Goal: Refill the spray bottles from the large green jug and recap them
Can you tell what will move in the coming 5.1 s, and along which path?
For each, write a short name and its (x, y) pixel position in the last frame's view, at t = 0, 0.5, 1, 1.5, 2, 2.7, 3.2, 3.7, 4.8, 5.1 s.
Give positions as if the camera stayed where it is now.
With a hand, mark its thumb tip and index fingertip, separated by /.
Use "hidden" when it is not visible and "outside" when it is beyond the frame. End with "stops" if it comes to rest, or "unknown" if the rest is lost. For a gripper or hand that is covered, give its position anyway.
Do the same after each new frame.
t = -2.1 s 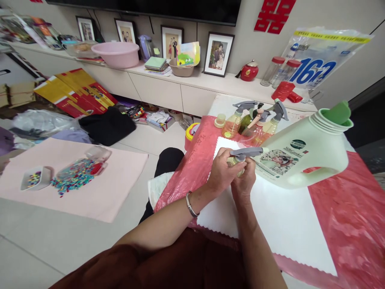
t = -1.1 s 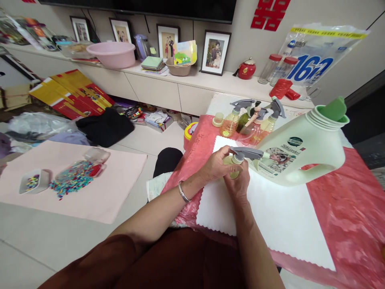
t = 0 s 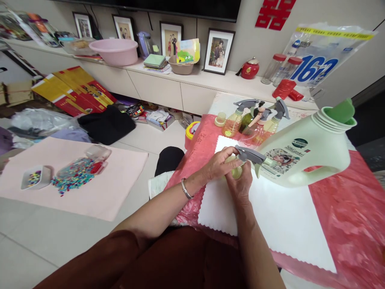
right hand: (228, 166)/(236, 164) (228, 166)/(236, 163) (228, 165)/(236, 162) (240, 169)/(241, 158) (241, 163)/(242, 159) unknown

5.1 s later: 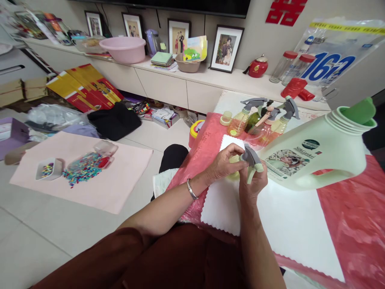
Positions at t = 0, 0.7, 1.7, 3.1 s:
yellow spray bottle: (235, 172) (236, 171) (235, 172) (242, 168)
grey spray head with green trigger: (251, 157) (251, 157) (252, 157) (274, 159)
left hand: (250, 165)/(244, 154) (248, 164)/(245, 155) (250, 164)/(243, 155) (244, 187)/(229, 150)
right hand: (243, 163)/(249, 160) (248, 167)/(246, 155) (245, 164)/(245, 156) (235, 171)/(251, 160)

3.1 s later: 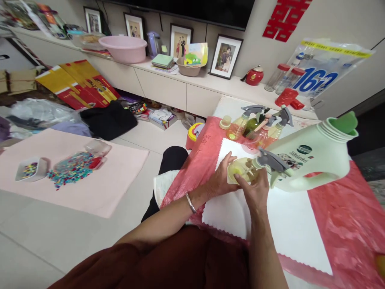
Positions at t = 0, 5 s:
left hand: (243, 188)/(230, 153) (228, 108)/(227, 96)

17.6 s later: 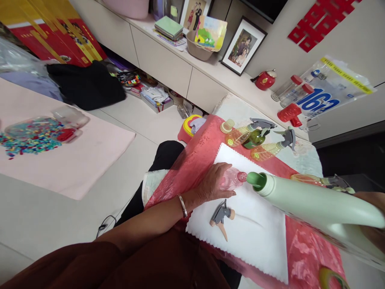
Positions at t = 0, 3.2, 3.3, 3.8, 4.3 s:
large green jug: hidden hidden hidden (319, 203) (289, 176)
left hand: (236, 196)/(232, 166) (235, 198)/(230, 166) (234, 197)/(229, 165) (233, 193)/(222, 161) (233, 194)/(225, 162)

